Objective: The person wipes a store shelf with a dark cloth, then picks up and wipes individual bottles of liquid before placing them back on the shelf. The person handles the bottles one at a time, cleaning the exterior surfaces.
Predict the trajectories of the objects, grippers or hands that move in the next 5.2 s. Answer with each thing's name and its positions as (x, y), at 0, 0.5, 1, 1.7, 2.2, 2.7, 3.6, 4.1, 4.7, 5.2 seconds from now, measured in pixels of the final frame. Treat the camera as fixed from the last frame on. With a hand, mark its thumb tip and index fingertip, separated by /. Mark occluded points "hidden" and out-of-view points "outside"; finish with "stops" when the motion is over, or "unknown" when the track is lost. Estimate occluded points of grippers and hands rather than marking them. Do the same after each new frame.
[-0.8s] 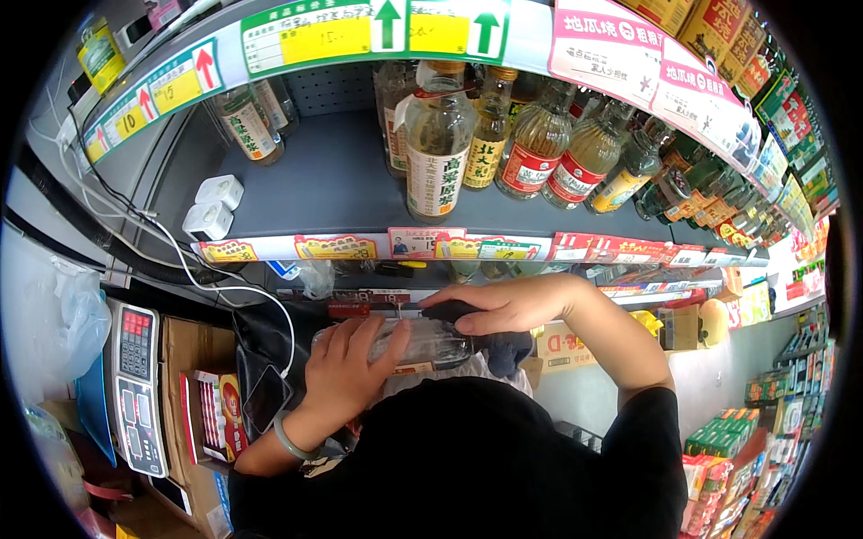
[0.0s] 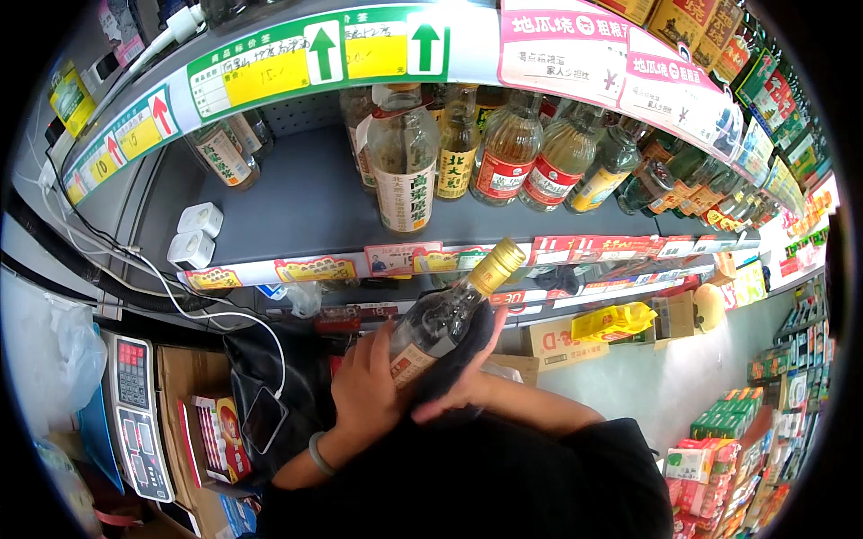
dark cloth: (458, 357) (504, 293) (526, 312) (552, 335) (549, 334) (541, 331) (511, 326) (503, 341) (508, 340) (500, 340)
clear gold-capped liquor bottle: (438, 323) (440, 353) (476, 378) (218, 242) (215, 197) (210, 193) (204, 183) stops
clear gold-capped liquor bottle: (360, 135) (360, 135) (360, 135) (360, 135) (360, 135) (360, 135) (360, 135) (360, 135) (370, 135) (288, 167)
left hand: (409, 375)/(387, 322) (427, 394)/(401, 338) (434, 405)/(431, 353) (238, 248)/(231, 227) (244, 206)/(211, 188) (226, 211)/(188, 189) (362, 221)/(316, 190) (434, 214)/(390, 187) (393, 163)/(361, 135) (331, 172)/(303, 172)
right hand: (411, 417)/(503, 305) (503, 272)/(522, 242) (511, 269)/(484, 282) (556, 290)/(536, 289) (555, 295)/(536, 293) (547, 295)/(530, 296) (539, 292)/(494, 292) (517, 316)/(486, 313) (526, 311)/(492, 310) (517, 313)/(484, 308)

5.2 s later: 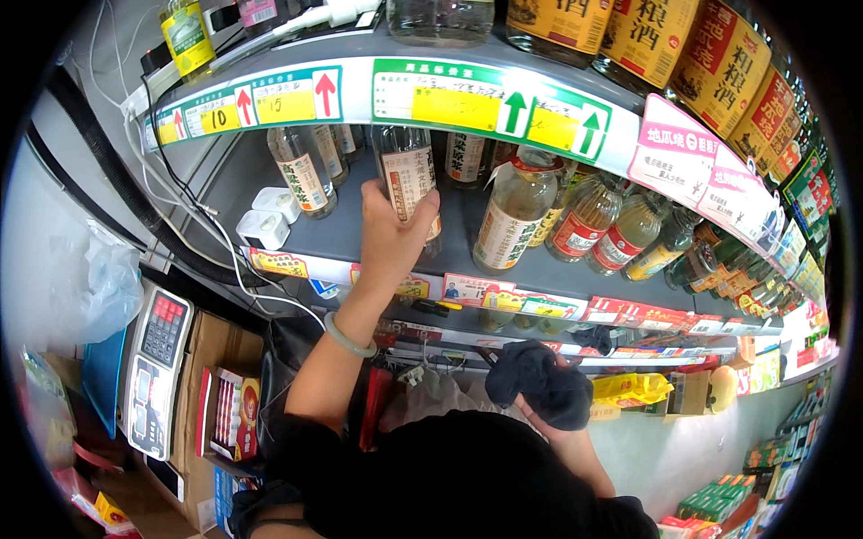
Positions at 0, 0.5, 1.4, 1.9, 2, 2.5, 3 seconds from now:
dark cloth: (541, 383) (565, 351) (582, 358) (489, 347) (503, 352) (494, 378) (498, 363)
clear gold-capped liquor bottle: (407, 182) (421, 311) (480, 378) (480, 354) (482, 362) (491, 345) (345, 274)
left hand: (432, 195)/(401, 186) (441, 377)/(425, 323) (464, 415)/(450, 364) (456, 400)/(441, 353) (463, 412)/(451, 362) (466, 418)/(462, 360) (377, 331)/(361, 284)
right hand: (562, 361)/(533, 350) (572, 353)/(574, 316) (639, 317)/(602, 294) (497, 366)/(514, 314) (521, 347)/(519, 307) (529, 368)/(484, 317) (514, 345)/(512, 341)

